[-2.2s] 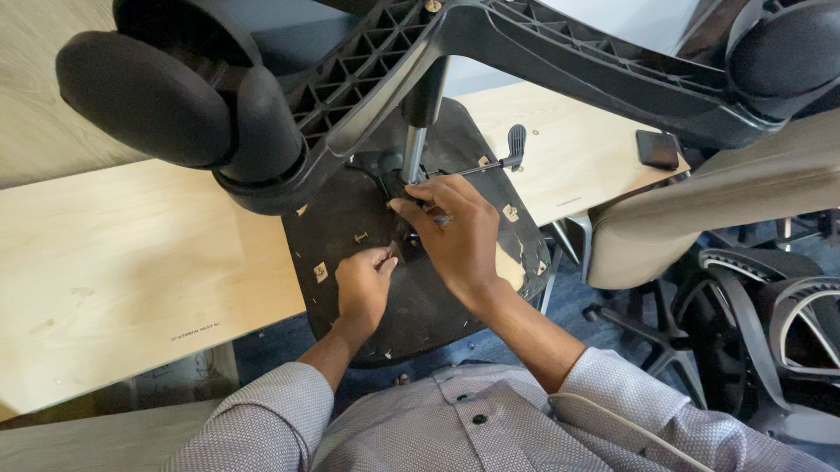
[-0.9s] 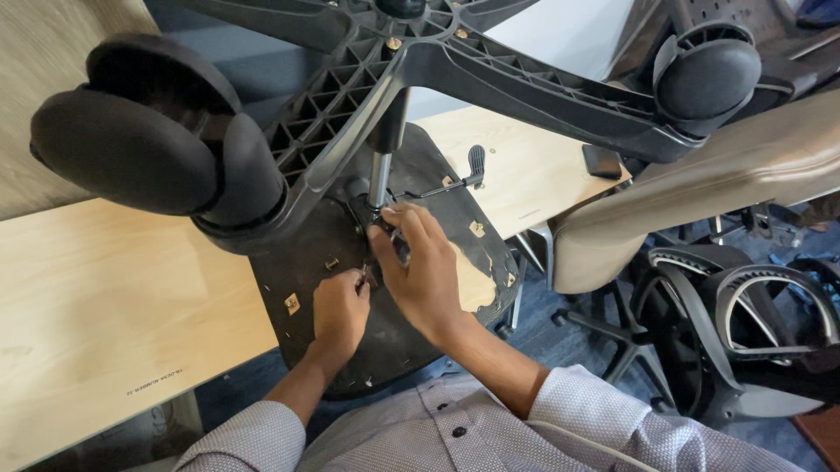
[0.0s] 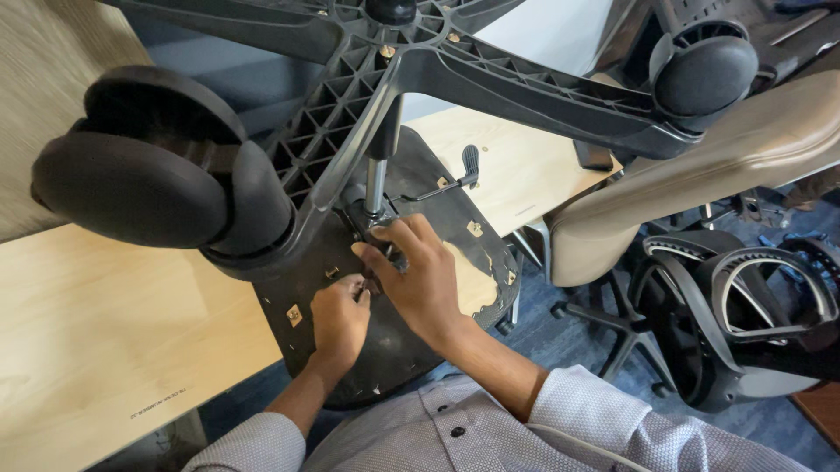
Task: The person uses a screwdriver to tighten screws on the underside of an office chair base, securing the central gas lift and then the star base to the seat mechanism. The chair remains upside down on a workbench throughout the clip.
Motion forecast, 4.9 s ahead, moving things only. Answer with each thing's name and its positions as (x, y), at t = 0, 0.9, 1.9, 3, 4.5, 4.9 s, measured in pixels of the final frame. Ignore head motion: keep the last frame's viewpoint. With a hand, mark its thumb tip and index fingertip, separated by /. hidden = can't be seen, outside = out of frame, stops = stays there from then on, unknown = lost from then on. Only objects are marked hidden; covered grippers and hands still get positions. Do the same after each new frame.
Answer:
right hand: (364, 250)/(379, 233) (364, 250)/(373, 234) (371, 237)/(379, 226) (369, 247)/(375, 223) (362, 262)/(373, 245) (364, 258)/(362, 244)

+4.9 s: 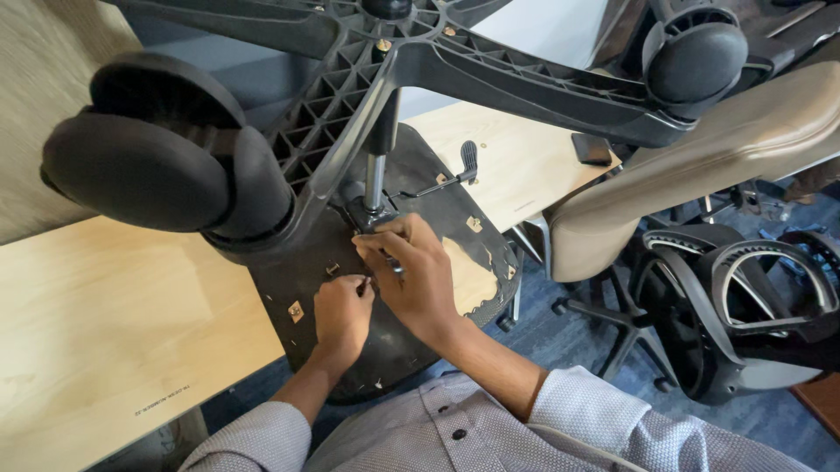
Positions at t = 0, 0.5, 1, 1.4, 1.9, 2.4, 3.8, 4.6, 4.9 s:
right hand: (363, 252)/(361, 238) (357, 247)/(357, 233) (353, 258)/(364, 234) (357, 258)/(368, 243) (366, 239)/(378, 228) (356, 264)/(372, 243) (383, 254)/(391, 232) (374, 250)/(379, 228) (385, 251)/(386, 226)

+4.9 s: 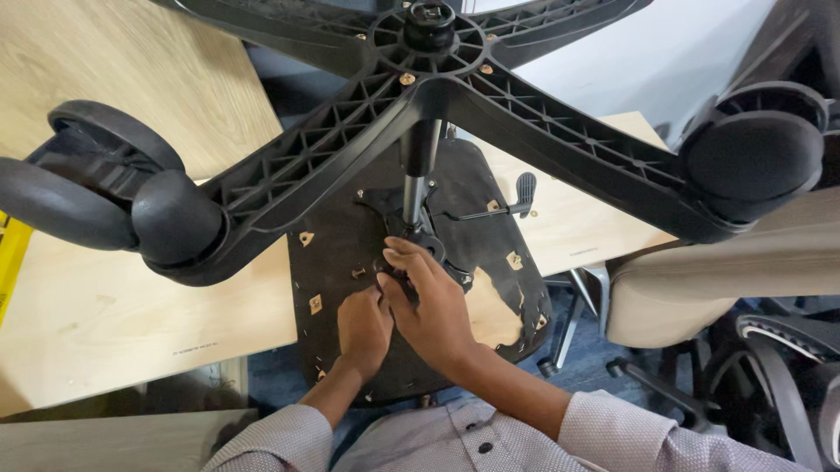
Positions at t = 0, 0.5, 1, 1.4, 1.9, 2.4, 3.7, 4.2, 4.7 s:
right hand: (380, 277)/(388, 252) (379, 274)/(385, 256) (371, 265)/(376, 245) (367, 257)/(379, 239) (373, 261)/(379, 239) (364, 270)/(372, 252) (366, 273)/(376, 248) (379, 264)/(384, 251) (367, 279)/(376, 261)

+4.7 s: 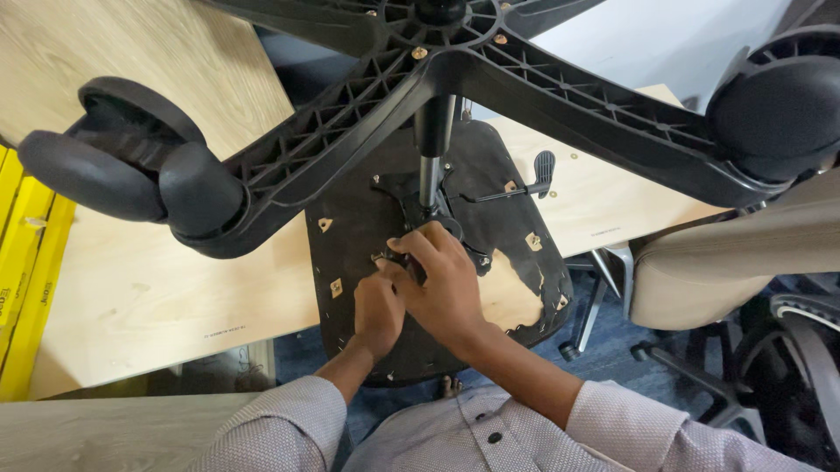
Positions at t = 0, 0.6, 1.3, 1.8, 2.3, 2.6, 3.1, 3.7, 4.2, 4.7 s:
left hand: (404, 277)/(404, 279) (412, 278)/(407, 284) (409, 282)/(403, 290) (410, 281)/(409, 291) (411, 282)/(405, 289) (409, 281)/(405, 287) (412, 280)/(407, 287) (412, 286)/(408, 291) (408, 290)/(407, 284) (408, 290)/(402, 298)
right hand: (390, 264)/(398, 245) (388, 262)/(393, 241) (391, 256)/(402, 239) (384, 271)/(395, 246) (398, 265)/(410, 246) (397, 270)/(397, 243) (402, 267)/(406, 247) (387, 276)/(396, 256) (404, 266)/(415, 249) (376, 274)/(396, 253)

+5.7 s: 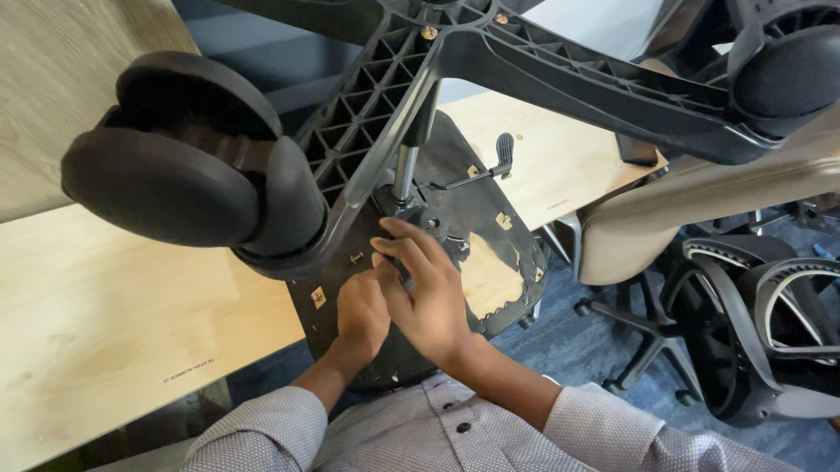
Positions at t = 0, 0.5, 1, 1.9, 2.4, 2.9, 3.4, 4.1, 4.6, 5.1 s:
left hand: (390, 275)/(391, 286) (392, 274)/(393, 287) (390, 276)/(388, 279) (383, 264)/(391, 264) (400, 270)/(396, 276) (394, 276)/(391, 281) stops
right hand: (380, 262)/(381, 242) (372, 266)/(379, 246) (381, 256)/(393, 243) (353, 269)/(376, 250) (377, 247)/(395, 227) (374, 253)/(394, 232) (380, 253)/(393, 234) (382, 254)/(399, 239) (378, 252)/(394, 234) (384, 248)/(405, 232)

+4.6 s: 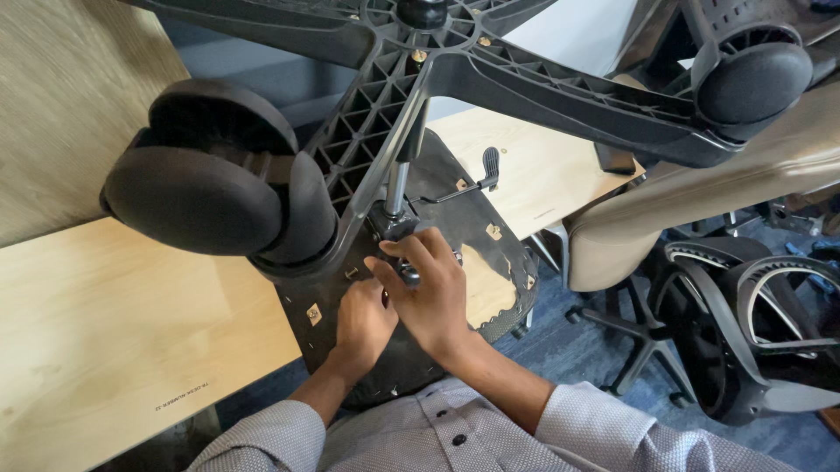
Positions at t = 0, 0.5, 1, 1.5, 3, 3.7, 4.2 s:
left hand: (393, 292)/(387, 294) (388, 288)/(385, 290) (389, 292)/(383, 297) (384, 292)/(387, 287) (382, 287)/(371, 271) (389, 289)/(382, 293) (388, 285)/(384, 289)

